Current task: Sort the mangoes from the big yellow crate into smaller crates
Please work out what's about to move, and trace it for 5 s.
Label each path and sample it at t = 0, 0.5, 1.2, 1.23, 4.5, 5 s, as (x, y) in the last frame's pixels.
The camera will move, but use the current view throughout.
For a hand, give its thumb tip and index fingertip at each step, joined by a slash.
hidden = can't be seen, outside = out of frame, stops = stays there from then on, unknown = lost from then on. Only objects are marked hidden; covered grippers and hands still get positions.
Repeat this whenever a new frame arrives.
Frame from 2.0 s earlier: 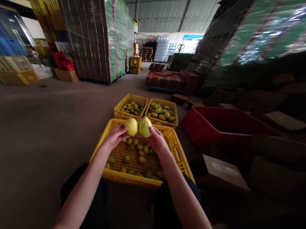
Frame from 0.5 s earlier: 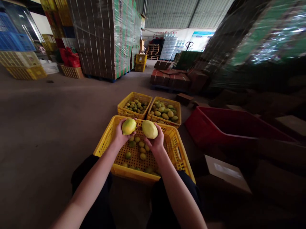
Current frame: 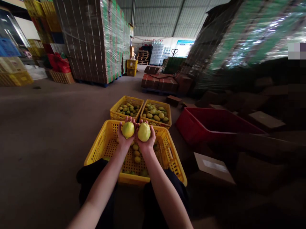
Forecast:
large pale yellow-green mango: (144, 132) (146, 132) (138, 134) (138, 134) hidden hidden
left hand: (123, 120)/(129, 118) (126, 121)/(132, 116) (122, 123)/(129, 119) (122, 123)/(129, 119) (120, 163)/(121, 167) (120, 165)/(120, 167)
right hand: (150, 125)/(146, 122) (152, 125)/(149, 122) (148, 127)/(140, 125) (148, 127)/(140, 125) (167, 123)/(165, 125) (157, 141)/(158, 140)

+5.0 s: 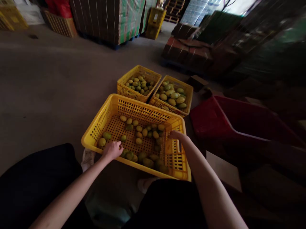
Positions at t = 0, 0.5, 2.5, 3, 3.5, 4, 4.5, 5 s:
plump yellow mango: hidden hidden (119, 145) (122, 139) (126, 131) (126, 127) (127, 117) (136, 122)
green mango: hidden hidden hidden (166, 127) (150, 137) (144, 130) (148, 128) (151, 130)
left hand: (121, 147)/(121, 149) (121, 148)/(120, 152) (122, 146)/(121, 140) unknown
right hand: (168, 129)/(170, 128) (160, 129)/(161, 126) (123, 144)/(124, 141) (168, 121)/(164, 121) (150, 127)/(148, 128) (144, 119)/(143, 120) (147, 116)/(145, 117) (150, 117)/(149, 118)

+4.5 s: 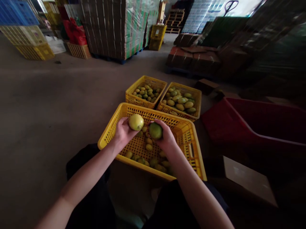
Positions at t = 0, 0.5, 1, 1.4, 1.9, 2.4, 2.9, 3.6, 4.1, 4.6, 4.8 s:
plump yellow mango: (136, 122) (144, 126) (145, 132) (138, 123) (135, 124) (134, 124) (132, 121) (137, 130) (133, 137) (146, 130) (146, 133)
green mango: (155, 131) (158, 132) (160, 135) (164, 131) (160, 130) (158, 130) (156, 126) (142, 118) (137, 122) (131, 126) (131, 127)
left hand: (129, 117)/(135, 115) (139, 119)/(143, 120) (149, 124)/(147, 129) (136, 114)/(143, 116) (132, 117)/(137, 117) (132, 116)/(138, 117) (128, 114)/(137, 116) (135, 119)/(139, 117) unknown
right hand: (153, 120)/(152, 122) (156, 121)/(156, 122) (158, 124)/(157, 126) (163, 120)/(162, 122) (161, 122)/(158, 121) (159, 122)/(157, 122) (159, 119)/(156, 120) (134, 128)/(136, 118) (128, 141)/(128, 127) (135, 136)/(143, 119) (135, 139)/(141, 122)

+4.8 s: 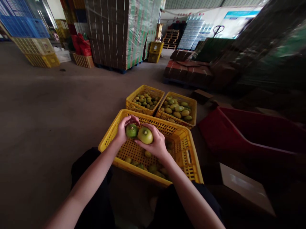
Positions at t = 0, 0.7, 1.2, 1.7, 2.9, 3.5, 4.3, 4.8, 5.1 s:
plump yellow mango: (145, 135) (150, 130) (154, 132) hidden (155, 127) (157, 126) (155, 122) stops
green mango: (132, 130) (135, 129) (134, 128) (134, 128) (139, 123) (137, 122) (134, 118) (131, 123) (129, 124)
left hand: (130, 116)/(135, 120) (134, 120)/(136, 122) (133, 120)/(133, 120) (133, 120)/(134, 121) (136, 118)/(141, 117) (133, 118)/(143, 120) (138, 120)/(137, 116) (133, 129)/(132, 114) (130, 130)/(130, 115)
right hand: (135, 141)/(141, 125) (146, 125)/(149, 126) (156, 123)/(155, 125) unknown

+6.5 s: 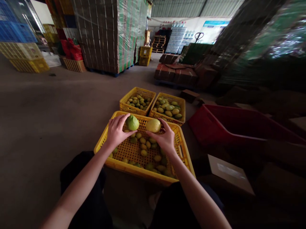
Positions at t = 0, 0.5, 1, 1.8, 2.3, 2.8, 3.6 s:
plump yellow mango: (153, 126) (158, 123) (152, 121) (145, 128) (141, 132) (148, 135) (155, 144)
green mango: (132, 123) (130, 123) (130, 121) (131, 125) (129, 129) (129, 121) (132, 141)
left hand: (135, 129)/(131, 115) (134, 130)/(126, 114) (135, 128)/(127, 112) (130, 130)/(131, 113) (129, 118)/(133, 125) (127, 115)/(128, 118) (133, 128)/(141, 130)
right hand: (147, 131)/(157, 118) (149, 128)/(165, 118) (146, 129)/(159, 116) (145, 135)/(150, 121) (142, 126)/(139, 129) (149, 134)/(150, 130) (162, 137)/(149, 132)

